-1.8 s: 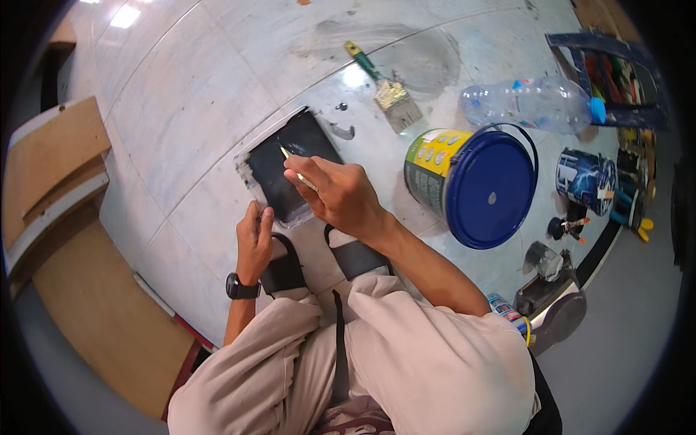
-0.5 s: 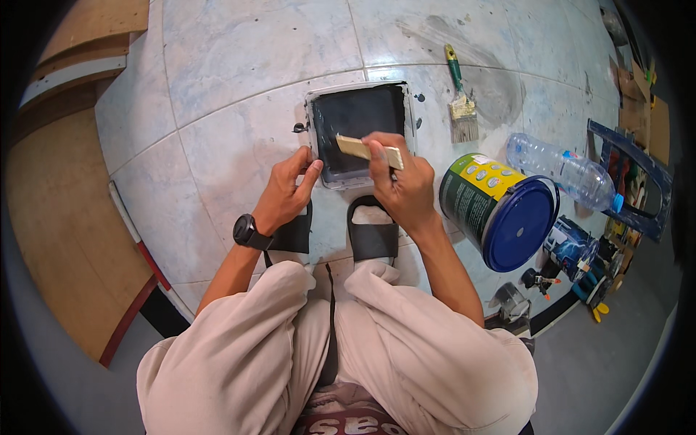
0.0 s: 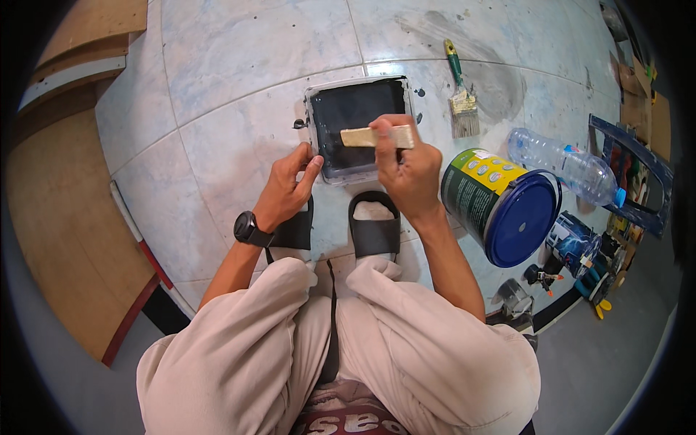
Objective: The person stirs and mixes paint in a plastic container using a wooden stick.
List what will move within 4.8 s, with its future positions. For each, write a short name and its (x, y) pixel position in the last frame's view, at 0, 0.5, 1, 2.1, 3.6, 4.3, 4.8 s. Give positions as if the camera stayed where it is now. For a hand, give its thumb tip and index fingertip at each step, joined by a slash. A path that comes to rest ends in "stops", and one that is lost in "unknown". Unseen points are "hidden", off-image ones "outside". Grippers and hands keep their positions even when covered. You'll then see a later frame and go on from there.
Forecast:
wooden stirring stick: (368, 137) (372, 126) (380, 111) (395, 111) (408, 133) (414, 126) (414, 127)
right hand: (374, 129)/(377, 126) (380, 114)/(378, 115) (402, 106)/(392, 109) (418, 99)/(403, 104) (443, 118)/(425, 123) stops

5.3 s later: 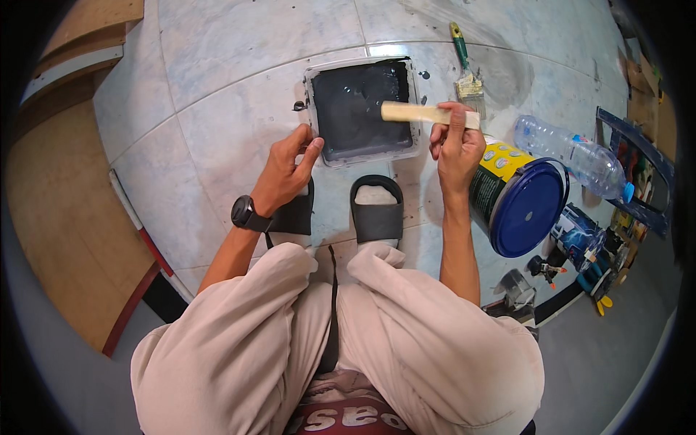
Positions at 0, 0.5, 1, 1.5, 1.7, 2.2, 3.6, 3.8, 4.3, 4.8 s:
wooden stirring stick: (421, 113) (426, 114) (426, 127) (435, 121) (440, 111) (418, 130) (428, 105) (439, 120) (423, 108) (406, 122)
right hand: (467, 108)/(446, 107) (462, 115)/(442, 117) (463, 118)/(446, 118) (468, 125)/(449, 127) (459, 114)/(447, 114) (421, 116)/(422, 120) (454, 101)/(440, 104) (465, 115)/(452, 118) (454, 107)/(437, 109) (435, 102)/(419, 107)

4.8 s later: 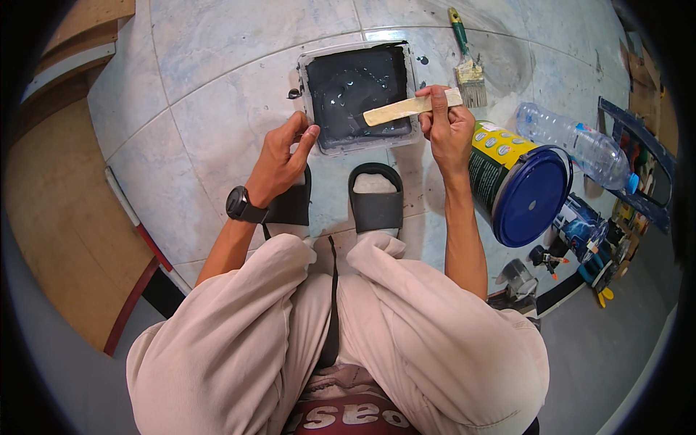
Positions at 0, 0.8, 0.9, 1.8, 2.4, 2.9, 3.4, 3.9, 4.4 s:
wooden stirring stick: (405, 109) (405, 104) (409, 88) (393, 84) (397, 85) (407, 80) (419, 88) (427, 97) (439, 98)
right hand: (435, 88)/(418, 94) (435, 84)/(417, 89) (445, 80)/(426, 84) (424, 65)/(405, 69) (429, 68)/(410, 71) (445, 73)/(426, 75) (454, 76)/(434, 80) (467, 83)/(448, 85) (460, 91)/(449, 97)

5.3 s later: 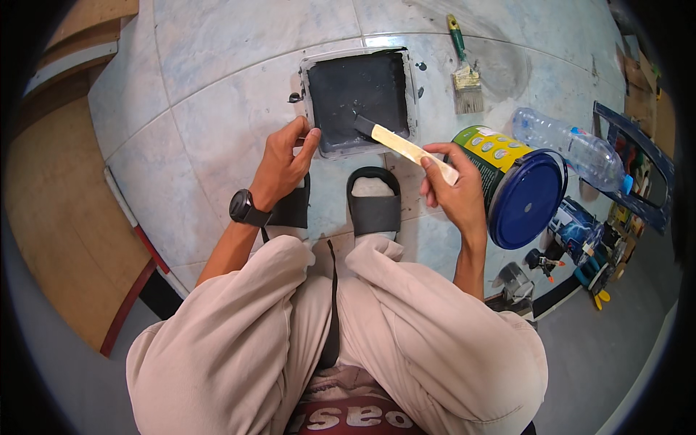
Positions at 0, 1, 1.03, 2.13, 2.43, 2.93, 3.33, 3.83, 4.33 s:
wooden stirring stick: (405, 148) (380, 136) (393, 125) (368, 137) (388, 125) (365, 131) (393, 129) (383, 139) (408, 147)
left hand: (317, 129)/(304, 141) (330, 141)/(314, 153) (330, 141)/(314, 153) (340, 146)/(326, 158) stops
right hand: (425, 161)/(422, 158) (402, 167)/(391, 170) (403, 166)/(393, 169) (403, 155)/(393, 160) (397, 155)/(386, 159) (401, 152)/(392, 155) (408, 156)/(401, 158) (407, 165)/(399, 169) (427, 172)/(419, 174)

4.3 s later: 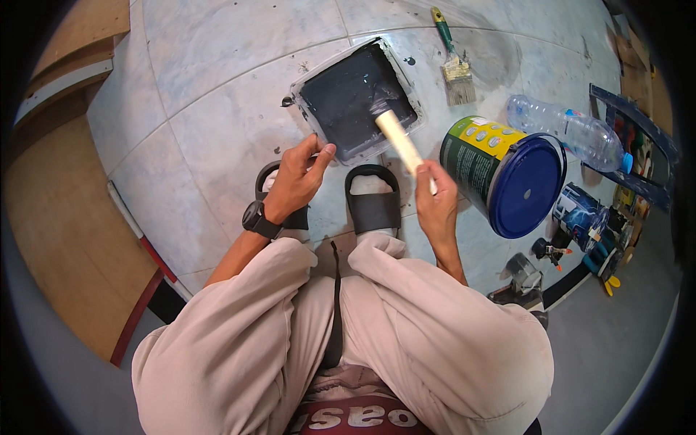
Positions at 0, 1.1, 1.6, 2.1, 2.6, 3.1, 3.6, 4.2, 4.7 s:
wooden stirring stick: (401, 142) (392, 146) (385, 148) (396, 122) (381, 128) (398, 110) (377, 125) (376, 120) (392, 114)
left hand: (333, 147)/(323, 160) (334, 147)/(324, 159) (338, 47)/(337, 40) (321, 60)/(316, 58) (317, 101)/(313, 102) (317, 117)/(316, 119) stops
right hand: (422, 166)/(414, 169) (413, 176)/(407, 179) (414, 163)/(407, 168) (405, 148)/(401, 152) (410, 145)/(405, 149) (407, 138)/(399, 144) (413, 131)/(407, 137) (407, 132)/(401, 138) (408, 138)/(402, 143)

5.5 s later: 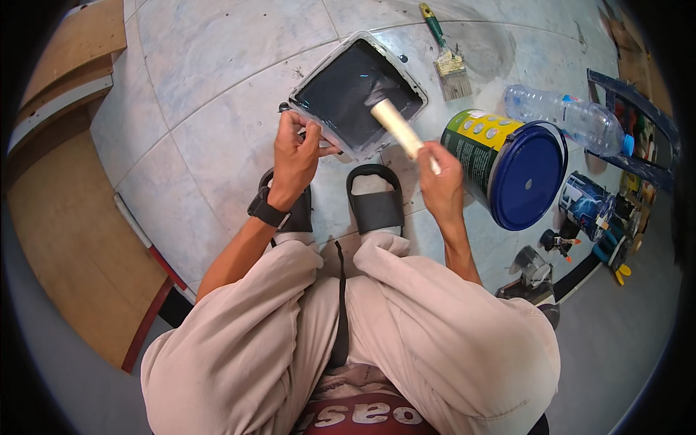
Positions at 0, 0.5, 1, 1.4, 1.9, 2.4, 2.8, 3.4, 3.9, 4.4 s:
wooden stirring stick: (400, 129) (384, 127) (385, 133) (372, 130) (381, 126) (378, 130) (389, 125) (385, 122) (374, 135) (366, 136)
square plastic container of dark paint: (359, 95) (352, 99) (352, 99) (348, 104) (354, 106) stops
left hand: (314, 122)/(311, 125) (342, 154)/(350, 169) (313, 46)/(322, 40) (293, 71)/(302, 65) (293, 93)/(299, 85) (284, 102)/(294, 95) stops
right hand: (421, 148)/(417, 153) (409, 143)/(404, 150) (407, 150)/(402, 157) (399, 147)/(396, 149) (394, 156)/(390, 160) (393, 152)/(388, 158) (396, 149)/(390, 158) (397, 151)/(391, 158) (402, 148)/(396, 154) (396, 151)/(389, 159)

